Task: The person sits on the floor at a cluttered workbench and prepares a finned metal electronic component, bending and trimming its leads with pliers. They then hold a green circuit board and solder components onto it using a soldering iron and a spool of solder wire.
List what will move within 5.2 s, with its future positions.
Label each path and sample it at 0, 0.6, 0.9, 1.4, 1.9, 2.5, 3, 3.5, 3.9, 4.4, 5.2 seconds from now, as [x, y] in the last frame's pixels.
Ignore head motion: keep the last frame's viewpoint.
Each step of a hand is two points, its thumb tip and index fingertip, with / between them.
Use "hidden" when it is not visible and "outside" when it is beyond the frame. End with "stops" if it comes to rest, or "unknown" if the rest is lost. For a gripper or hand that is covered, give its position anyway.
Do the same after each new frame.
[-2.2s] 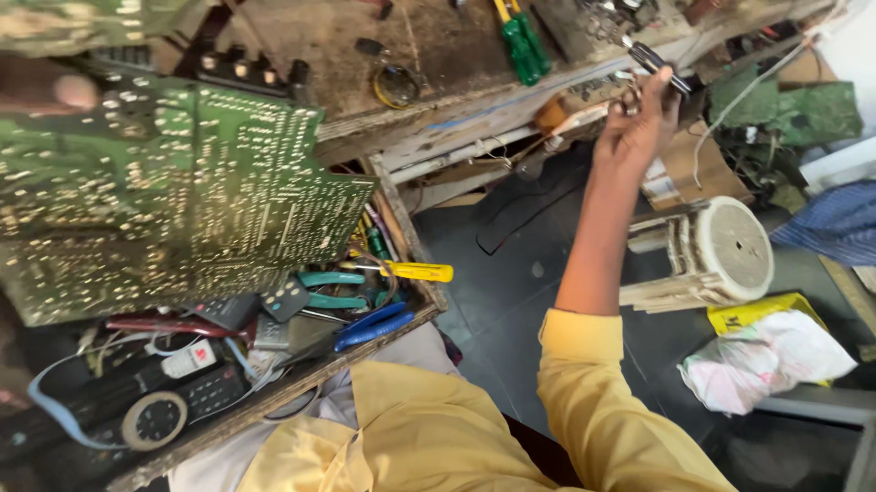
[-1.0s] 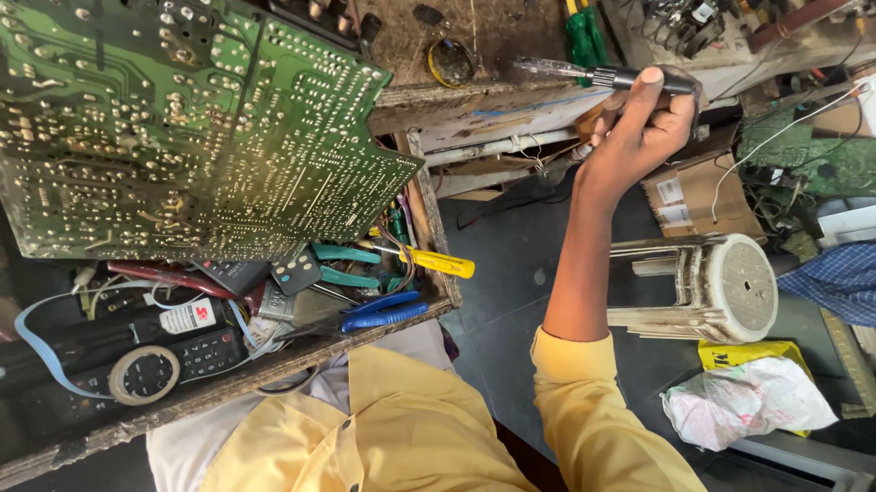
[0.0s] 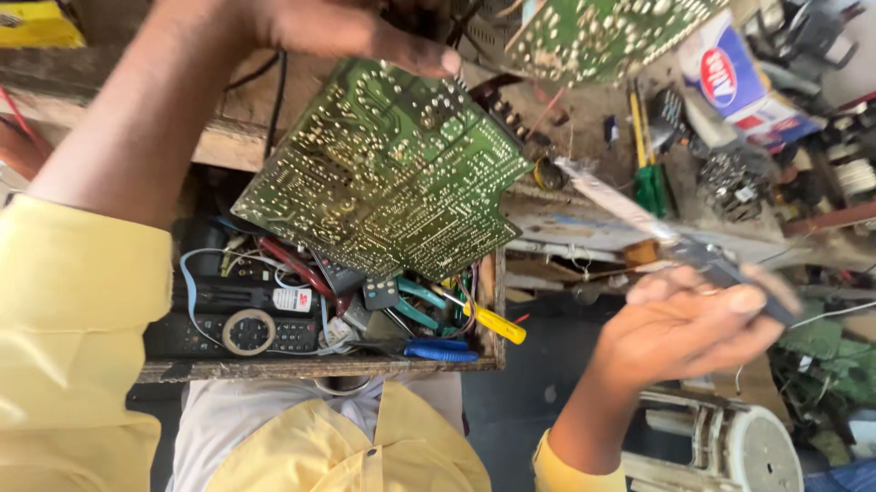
black-handled soldering iron: [677, 243] [546, 217] [537, 213] [511, 225] [532, 221] [533, 214] [531, 214] [522, 220] [532, 217] [540, 211] [541, 213]
right hand: [750, 293]/[735, 277] [577, 268]/[619, 243] [569, 260]/[610, 239] [528, 279]/[572, 267] [554, 269]/[598, 247] [563, 264]/[605, 240] [555, 263]/[596, 239] [541, 270]/[588, 244] [555, 267]/[598, 239] [567, 261]/[605, 235] [571, 261]/[607, 236]

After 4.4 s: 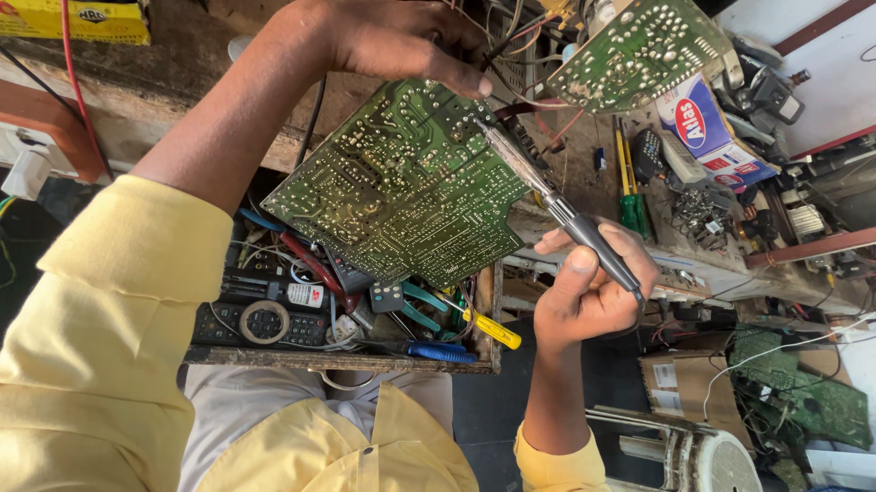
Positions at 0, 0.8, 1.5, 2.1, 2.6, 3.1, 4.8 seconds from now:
large green circuit board: [401, 182] [401, 182] [400, 181] [402, 182] [403, 182] [403, 183] [419, 235]
black-handled soldering iron: [563, 210] [562, 213] [565, 215] [565, 208] [593, 212] [614, 228] hidden
left hand: [482, 95]/[471, 51] [483, 96]/[476, 64] [482, 98]/[480, 54] [484, 98]/[478, 40] [484, 97]/[483, 78] [489, 103]/[474, 75] [247, 299]/[241, 272]
right hand: [585, 252]/[615, 232] [586, 253]/[616, 234] [599, 252]/[620, 233] [595, 245]/[614, 225] [634, 257]/[652, 237] [653, 272]/[665, 254] unknown

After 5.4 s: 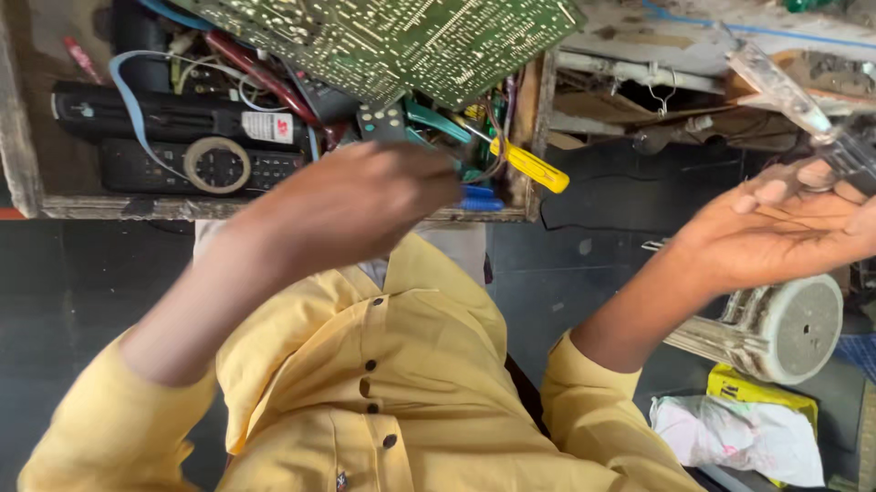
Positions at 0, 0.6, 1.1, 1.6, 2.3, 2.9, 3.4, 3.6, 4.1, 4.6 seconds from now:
large green circuit board: [397, 27] [397, 27] [397, 27] [397, 27] outside outside outside outside outside outside
black-handled soldering iron: [829, 139] [802, 141] outside [667, 156] outside outside outside outside outside outside
left hand: [400, 205]/[440, 188] [485, 201]/[493, 174] [477, 213]/[506, 186] [570, 418]/[553, 343] unknown
right hand: [874, 234]/[838, 195] outside/[875, 183] outside [576, 248]/[667, 259] [733, 151]/[846, 18] [699, 37]/outside [688, 15]/outside [638, 23]/outside [633, 25]/outside [640, 28]/outside

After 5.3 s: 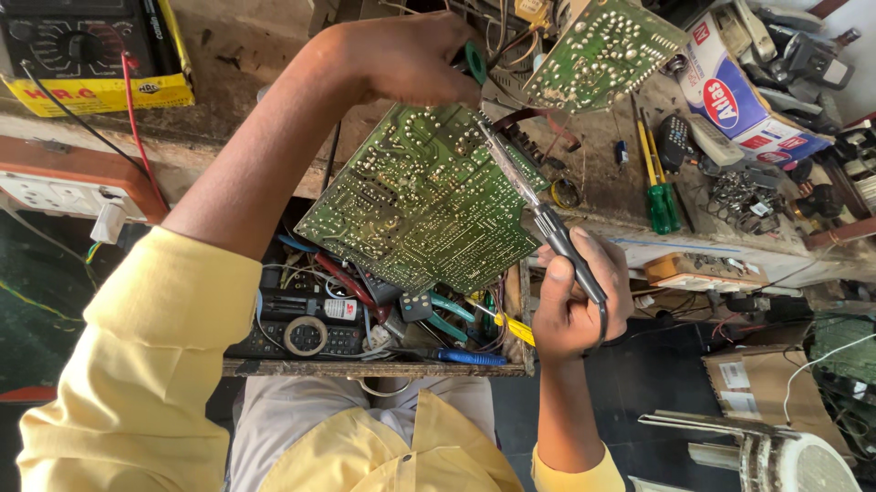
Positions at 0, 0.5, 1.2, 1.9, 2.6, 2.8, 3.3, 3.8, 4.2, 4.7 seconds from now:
large green circuit board: [422, 191] [423, 193] [423, 193] [428, 193] [430, 194] [429, 193] [430, 195] [460, 202] stops
black-handled soldering iron: [545, 219] [548, 218] [548, 218] [589, 232] [596, 234] [593, 233] [596, 234] [581, 234] [573, 228] [571, 225]
green spool of solder wire: [472, 63] [478, 66] [478, 64] [479, 65] [472, 59] [472, 59] [476, 62] [437, 141] [445, 140] [444, 140]
left hand: [464, 102]/[464, 79] [472, 104]/[465, 82] [473, 103]/[468, 79] [476, 105]/[480, 64] [480, 103]/[482, 67] [483, 103]/[487, 71] [483, 101]/[487, 73] [459, 143]/[446, 134] [449, 148]/[455, 131] [452, 142]/[452, 130]
right hand: [562, 258]/[580, 229] [564, 259]/[582, 230] [568, 258]/[586, 230] [608, 274]/[627, 248] [615, 277]/[635, 251] [613, 275]/[631, 249] [617, 276]/[634, 252] [597, 273]/[618, 247] [589, 266]/[610, 240] [589, 263]/[608, 236]

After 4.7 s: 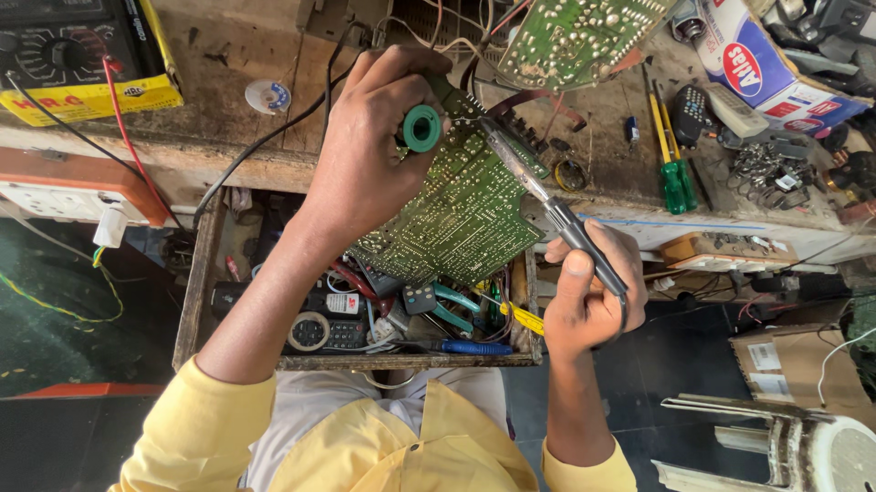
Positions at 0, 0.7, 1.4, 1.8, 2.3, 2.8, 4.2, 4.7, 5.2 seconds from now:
large green circuit board: [443, 191] [425, 192] [425, 187] [422, 189] [423, 188] [428, 190] [451, 244] [407, 241] [410, 255]
black-handled soldering iron: [558, 213] [551, 217] [548, 221] [544, 222] [543, 222] [550, 221] [603, 271] [592, 284] [596, 295]
green spool of solder wire: [420, 128] [442, 53] [467, 48] [464, 51] [463, 52] [465, 52] [387, 142] [244, 115] [210, 189]
left hand: [429, 130]/[427, 117] [458, 82]/[451, 24] [496, 108]/[491, 52] [493, 109]/[479, 49] [495, 110]/[483, 40] [497, 109]/[490, 47] [428, 225]/[440, 145] [351, 163]/[292, 132] [264, 198]/[268, 209]
right hand: [578, 254]/[599, 223] [567, 253]/[585, 226] [557, 259]/[578, 232] [554, 260]/[576, 233] [553, 262]/[576, 234] [558, 261]/[581, 234] [517, 313]/[574, 302] [508, 322]/[563, 316] [522, 318]/[569, 330]

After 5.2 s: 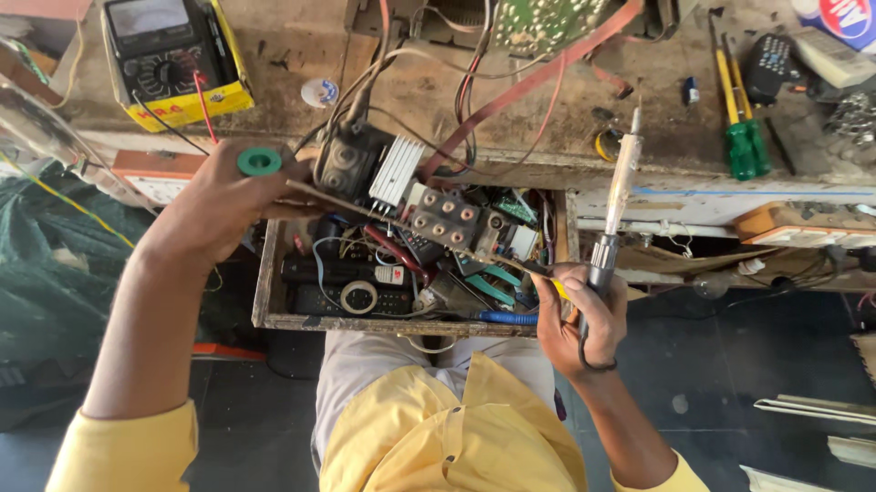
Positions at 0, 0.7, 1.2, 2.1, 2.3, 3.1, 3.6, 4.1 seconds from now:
large green circuit board: [418, 212] [453, 177] [445, 169] [424, 198] stops
black-handled soldering iron: [605, 250] [698, 197] [616, 138] [540, 291] [542, 284] [525, 266] stops
green spool of solder wire: [259, 163] [290, 201] [344, 202] [436, 332] [433, 322] [393, 263] stops
left hand: [299, 168]/[305, 179] [345, 192]/[316, 202] [380, 182]/[362, 197] [473, 337]/[465, 333] [459, 321]/[450, 320] [412, 250]/[404, 244] stops
right hand: [536, 277]/[572, 282] [617, 208]/[646, 208] [569, 173]/[585, 138] [497, 330]/[521, 327] [516, 322]/[529, 311] [561, 282]/[550, 264] [558, 280]/[542, 264] [558, 278]/[540, 263]

